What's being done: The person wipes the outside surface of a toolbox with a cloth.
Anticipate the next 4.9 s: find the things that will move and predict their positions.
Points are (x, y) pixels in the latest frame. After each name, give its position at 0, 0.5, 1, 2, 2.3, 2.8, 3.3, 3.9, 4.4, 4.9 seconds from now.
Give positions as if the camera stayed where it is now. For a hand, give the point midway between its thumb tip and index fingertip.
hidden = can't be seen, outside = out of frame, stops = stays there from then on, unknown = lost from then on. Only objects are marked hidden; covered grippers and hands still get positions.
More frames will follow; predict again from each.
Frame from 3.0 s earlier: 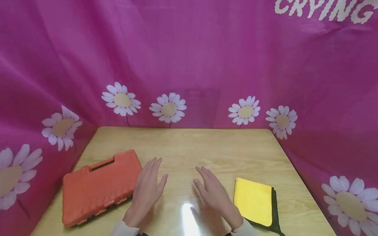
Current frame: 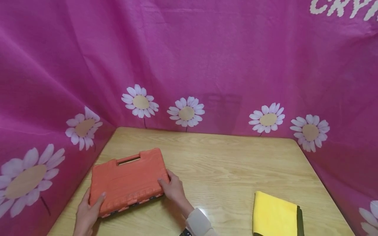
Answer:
orange plastic toolbox: (129, 182) (141, 177) (154, 174) (177, 171) (183, 172) (191, 173) (199, 175) (207, 178) (211, 179) (211, 180)
left hand: (104, 184) (116, 178) (129, 174) (150, 169) (156, 169) (164, 169) (172, 171) (179, 172) (182, 173) (184, 173)
right hand: (165, 171) (178, 169) (190, 169) (210, 171) (215, 173) (224, 176) (232, 179) (239, 182) (243, 184) (243, 184)

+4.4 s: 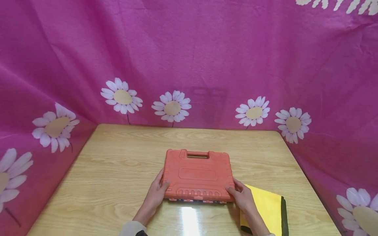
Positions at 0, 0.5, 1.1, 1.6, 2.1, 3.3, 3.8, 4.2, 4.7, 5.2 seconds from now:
yellow cloth with black trim: (264, 209) (264, 209) (264, 209) (264, 208) (266, 203) (211, 167) (191, 162) (187, 160) (182, 158) (191, 160)
right hand: (230, 178) (230, 178) (240, 193) (245, 197) (252, 192) (201, 163) (180, 162) (175, 164) (172, 164) (182, 166)

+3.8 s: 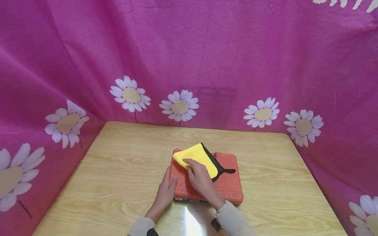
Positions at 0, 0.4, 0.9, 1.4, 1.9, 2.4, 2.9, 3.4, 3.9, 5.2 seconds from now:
yellow cloth with black trim: (198, 162) (194, 161) (189, 158) (198, 160) (216, 161) (225, 164) (225, 167) (208, 166) (193, 165) (187, 172)
right hand: (187, 162) (181, 164) (179, 163) (189, 165) (204, 165) (214, 165) (212, 169) (196, 169) (182, 168) (176, 178)

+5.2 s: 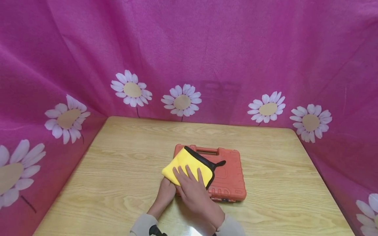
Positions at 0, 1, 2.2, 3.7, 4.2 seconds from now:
yellow cloth with black trim: (188, 169) (198, 171) (232, 175) (208, 145) (199, 143)
left hand: (178, 171) (176, 165) (176, 164) stops
right hand: (178, 174) (187, 178) (220, 180) (199, 144) (190, 142)

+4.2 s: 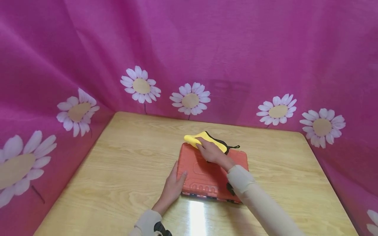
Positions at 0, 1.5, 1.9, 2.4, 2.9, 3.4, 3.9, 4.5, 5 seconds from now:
yellow cloth with black trim: (206, 142) (213, 142) (220, 144) (225, 146) (228, 148) (235, 150) (241, 152) (248, 157) (251, 163)
right hand: (197, 141) (207, 143) (214, 145) (220, 145) (227, 146) (236, 146) (245, 149) (251, 154) (253, 160)

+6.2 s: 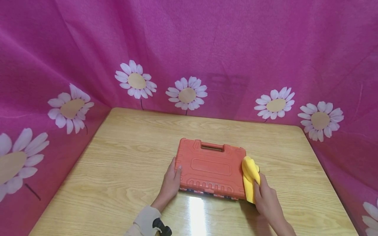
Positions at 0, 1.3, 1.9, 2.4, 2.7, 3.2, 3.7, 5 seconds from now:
yellow cloth with black trim: (252, 178) (215, 176) (199, 184) (199, 183) (203, 183) (217, 186) (227, 190) (244, 191)
right hand: (254, 174) (207, 180) (189, 197) (188, 197) (192, 196) (209, 197) (217, 202) (238, 202)

